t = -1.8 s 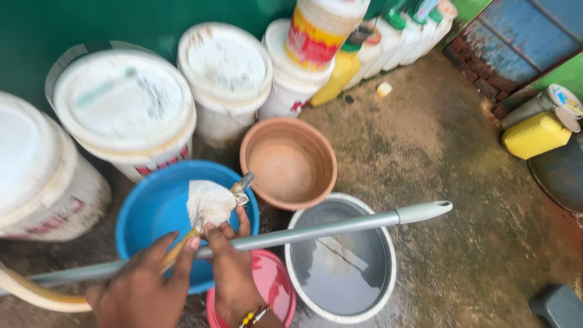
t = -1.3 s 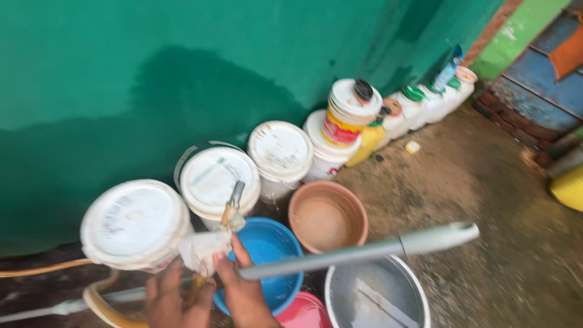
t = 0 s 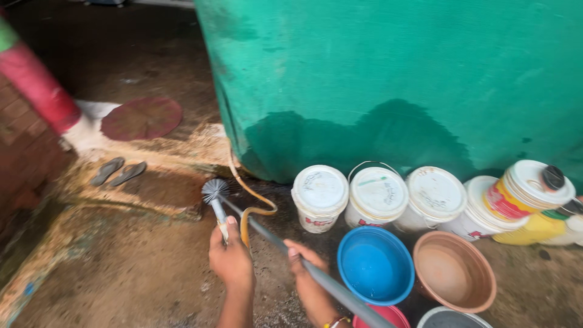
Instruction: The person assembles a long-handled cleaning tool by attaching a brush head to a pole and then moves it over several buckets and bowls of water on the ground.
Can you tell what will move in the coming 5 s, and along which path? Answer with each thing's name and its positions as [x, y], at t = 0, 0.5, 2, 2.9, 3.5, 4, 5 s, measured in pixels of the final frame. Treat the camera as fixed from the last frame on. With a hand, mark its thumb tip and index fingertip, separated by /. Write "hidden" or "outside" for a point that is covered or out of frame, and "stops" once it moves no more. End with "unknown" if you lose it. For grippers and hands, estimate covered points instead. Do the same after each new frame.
long-handled grey scrub brush: [290, 250] [266, 247] [233, 263] outside outside hidden hidden
orange-and-white water hose: [264, 211] [257, 205] [232, 200] [260, 231] stops
left hand: [230, 220]/[233, 225] [157, 241]/[168, 244] [185, 262]/[201, 253] outside/[182, 305] outside unknown
right hand: [291, 251]/[286, 244] [277, 253]/[273, 244] [217, 248]/[204, 255] outside outside outside unknown

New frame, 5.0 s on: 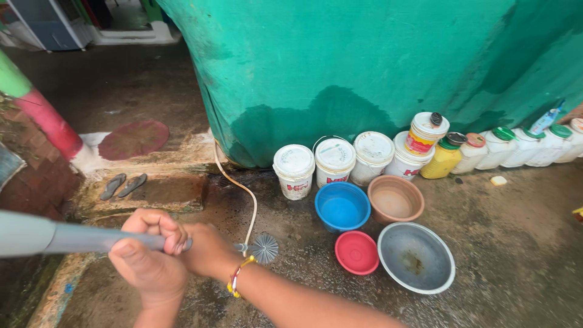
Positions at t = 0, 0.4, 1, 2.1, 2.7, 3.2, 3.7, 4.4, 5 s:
long-handled grey scrub brush: [178, 244] [187, 244] [190, 238] [208, 201] [172, 183] [132, 181] [120, 181] [176, 158] [151, 139]
left hand: [113, 250]/[168, 227] [129, 250]/[173, 227] [125, 250]/[165, 246] [185, 156]/[193, 187] [170, 150]/[164, 176] [156, 156]/[143, 180] [135, 150]/[124, 175] [173, 149]/[162, 163] [158, 127]/[144, 136]
right hand: [166, 250]/[167, 243] [167, 255]/[174, 245] [160, 256]/[167, 239] [187, 212]/[181, 202] [163, 197]/[166, 190] [148, 189]/[148, 188] [145, 194]/[148, 191] [166, 174]/[175, 173] [151, 147]/[163, 147]

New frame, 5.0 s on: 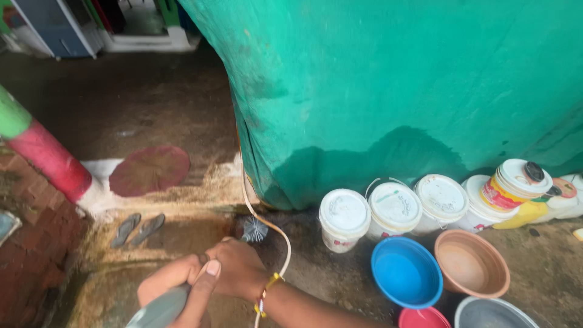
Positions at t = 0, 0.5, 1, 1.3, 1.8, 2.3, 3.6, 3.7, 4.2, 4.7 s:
long-handled grey scrub brush: [196, 278] [199, 295] [194, 288] [191, 284] [188, 304] [173, 304] [161, 282] [163, 284] [168, 301] outside
left hand: [211, 269]/[189, 295] [206, 297]/[185, 324] [197, 297]/[179, 318] [184, 294]/[178, 308] [187, 317]/outside [169, 319]/[164, 323] [161, 280]/[148, 301] [164, 283]/[148, 305] [176, 299]/[150, 324] outside
right hand: [194, 280]/[211, 274] [194, 306]/[194, 292] [187, 302]/[189, 291] [180, 304]/[184, 287] [180, 321]/[182, 300] [167, 323]/[169, 301] [167, 290]/[168, 267] [166, 294]/[167, 272] [167, 305]/[170, 293] outside

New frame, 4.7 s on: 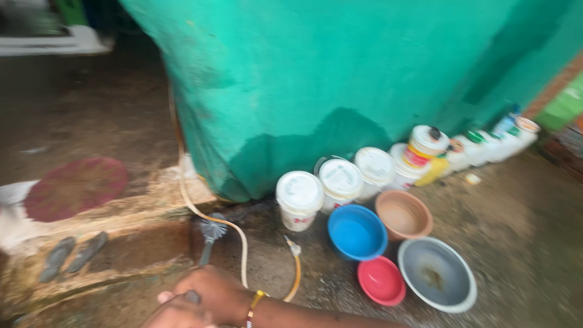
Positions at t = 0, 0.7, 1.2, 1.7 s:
long-handled grey scrub brush: [192, 295] outside outside outside
left hand: [211, 319]/[201, 317] outside outside outside
right hand: [167, 303]/[190, 309] outside outside outside

